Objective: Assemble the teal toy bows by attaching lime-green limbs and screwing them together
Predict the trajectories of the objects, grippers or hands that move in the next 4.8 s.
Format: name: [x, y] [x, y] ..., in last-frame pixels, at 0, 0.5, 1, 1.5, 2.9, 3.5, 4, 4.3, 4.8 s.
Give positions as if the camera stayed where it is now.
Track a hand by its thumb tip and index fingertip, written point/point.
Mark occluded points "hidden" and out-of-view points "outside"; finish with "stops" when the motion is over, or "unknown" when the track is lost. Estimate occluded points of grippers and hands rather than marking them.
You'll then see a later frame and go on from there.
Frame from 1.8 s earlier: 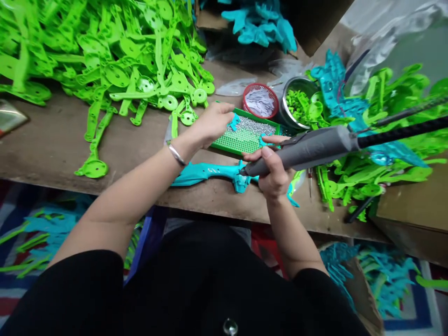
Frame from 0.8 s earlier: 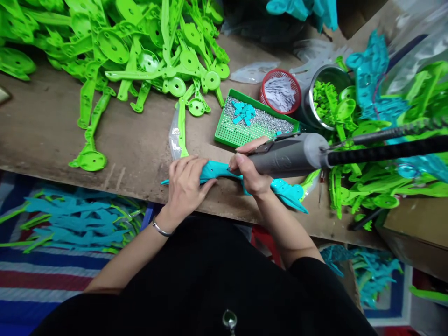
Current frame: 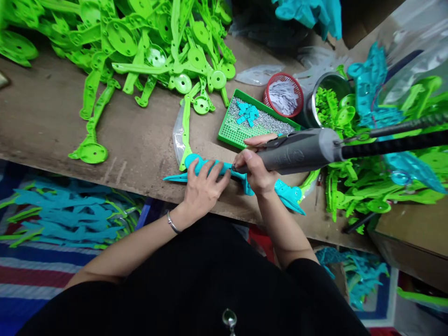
grey electric screwdriver: [293, 153] [282, 158] [264, 150] hidden [322, 161] [339, 166] [358, 191] [338, 198] [336, 195]
teal bow cover shell: [246, 180] [242, 178] [243, 178] [240, 176] [254, 179] [258, 179] stops
left hand: [222, 178]/[232, 172] [210, 182]/[222, 174] [208, 179]/[220, 174] [207, 179]/[220, 173] [249, 185]/[248, 173] [249, 185]/[251, 170] [248, 185]/[249, 171] [257, 195]/[257, 171] [256, 190]/[258, 169]
right hand: [245, 152]/[250, 144] [231, 156]/[232, 145] [217, 152]/[216, 148] unknown

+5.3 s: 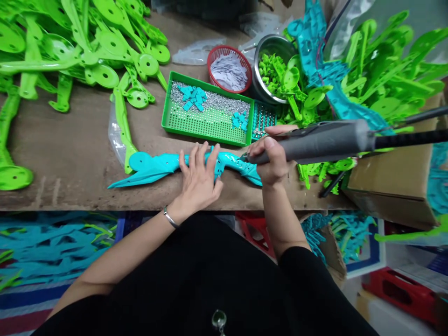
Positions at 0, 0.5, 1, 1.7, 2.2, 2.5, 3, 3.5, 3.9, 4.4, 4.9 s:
grey electric screwdriver: [311, 144] [289, 143] [301, 147] [298, 139] [309, 153] [304, 151] [347, 155] [330, 159] [329, 156] [336, 182] [336, 183]
left hand: [219, 176]/[220, 148] [222, 176]/[230, 162] [220, 177]/[231, 161] [220, 178]/[236, 161] [239, 183]/[248, 168] [240, 179]/[249, 168] [240, 180]/[250, 169] [256, 182]/[263, 169] [259, 183]/[264, 169] [253, 190]/[269, 184] [249, 189]/[270, 186]
right hand: [270, 137]/[269, 132] [251, 139]/[252, 137] [265, 142]/[267, 136] [260, 139]/[261, 134] [276, 151]/[275, 146] [275, 150]/[269, 154] [304, 151]/[302, 144] [302, 153]/[294, 151] [305, 153]/[301, 147] [309, 175]/[307, 168] [305, 175]/[304, 171]

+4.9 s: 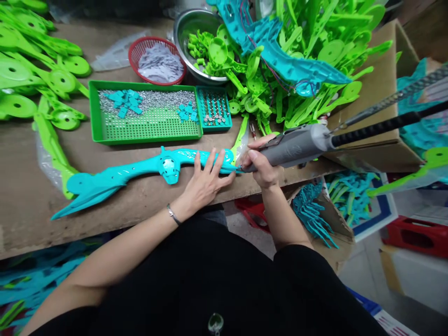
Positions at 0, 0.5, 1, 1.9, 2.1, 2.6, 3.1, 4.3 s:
grey electric screwdriver: [290, 149] [295, 125] [209, 93] [170, 88] stops
teal bow cover shell: [168, 166] [169, 166] [159, 166] [125, 175] [127, 174] [136, 172] [167, 166] [160, 167]
left hand: [216, 181]/[236, 172] [216, 182]/[237, 172] [111, 189]/[75, 161] [66, 218]/[72, 213] [66, 218]/[75, 218] [80, 219]/[46, 204] [170, 191]/[161, 180] [170, 182]/[152, 173]
right hand: [248, 151]/[250, 147] [240, 133]/[242, 125] [186, 128]/[196, 97] [80, 217]/[88, 208] [81, 217]/[94, 207] [131, 179]/[118, 163] [183, 181]/[163, 163] [172, 181]/[157, 160]

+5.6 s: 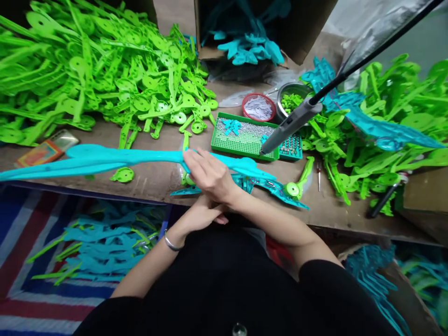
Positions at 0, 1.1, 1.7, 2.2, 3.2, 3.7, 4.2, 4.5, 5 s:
grey electric screwdriver: [290, 127] [293, 123] [312, 132] [301, 136] [297, 122] stops
teal bow cover shell: [193, 159] [208, 118] stops
lime-green bow limb with clear edge: [185, 172] [186, 160] [188, 160] [187, 157] [182, 154] [195, 154] [191, 148] [185, 153] [183, 147]
left hand: [236, 206]/[231, 204] [191, 190]/[179, 169] [196, 177]/[185, 170] [199, 175]/[188, 172] [198, 173]/[182, 163] [200, 163]/[186, 153] [210, 170]/[189, 153] [207, 169]/[187, 157] [208, 165]/[193, 154]
right hand: [194, 167]/[182, 152] [269, 137]/[314, 109] [278, 141]/[278, 123] [277, 143]/[274, 132] [263, 175]/[259, 176] [270, 176]/[263, 175] [226, 179]/[224, 180] [218, 180]/[213, 181] [226, 171]/[224, 171]

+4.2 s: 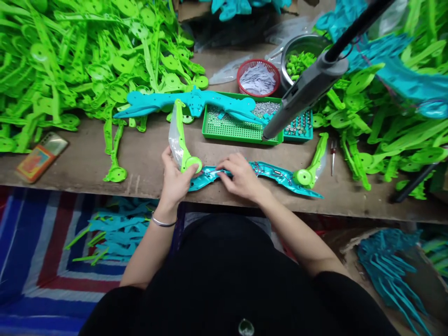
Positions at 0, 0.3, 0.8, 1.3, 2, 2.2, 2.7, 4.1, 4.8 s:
teal bow shell with wiring: [246, 172] [248, 172] [243, 171] [249, 174] [243, 178] [243, 181] [239, 184] [244, 184] [244, 183]
lime-green bow limb with clear edge: [179, 140] [172, 146] [168, 139] [178, 142] stops
lime-green bow limb with clear edge: [317, 163] [317, 163] [317, 163] [317, 162] [331, 168] [331, 167] [335, 172] [328, 171] [328, 171]
left hand: [200, 163]/[176, 146] [196, 163]/[174, 151] [196, 159]/[178, 148] [198, 164]/[175, 139] [279, 195]/[280, 175] [269, 189]/[274, 171] [263, 185]/[262, 174] [242, 187]/[248, 184] [252, 177]/[253, 171]
right hand: [220, 172]/[218, 172] [212, 173]/[208, 173] [218, 164]/[216, 163] [318, 171]/[310, 167] [310, 188]/[303, 165] [303, 181]/[298, 158] [287, 186]/[281, 185] [282, 180]/[277, 179] [278, 185]/[275, 180]

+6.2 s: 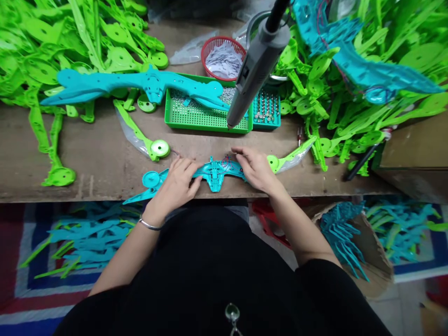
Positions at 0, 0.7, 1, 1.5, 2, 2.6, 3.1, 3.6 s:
grey electric screwdriver: [255, 73] [255, 73] [255, 73] [255, 73] [255, 73] [241, 69] [100, 66] [126, 98]
lime-green bow limb with clear edge: [136, 133] [136, 133] [136, 133] [136, 133] [136, 133] [133, 140] [138, 137] [128, 150]
left hand: [200, 176]/[205, 166] [185, 169]/[190, 172] [184, 171]/[190, 169] [184, 176]/[191, 173] [183, 177]/[192, 174] [144, 160]/[130, 142] [152, 157]/[157, 141] [165, 178]/[156, 152]
right hand: [237, 155]/[229, 151] [234, 157]/[229, 152] [233, 157]/[230, 151] [233, 160]/[232, 153] [233, 158]/[230, 153] [217, 95]/[221, 73] [118, 90]/[112, 88] [142, 114]/[116, 88]

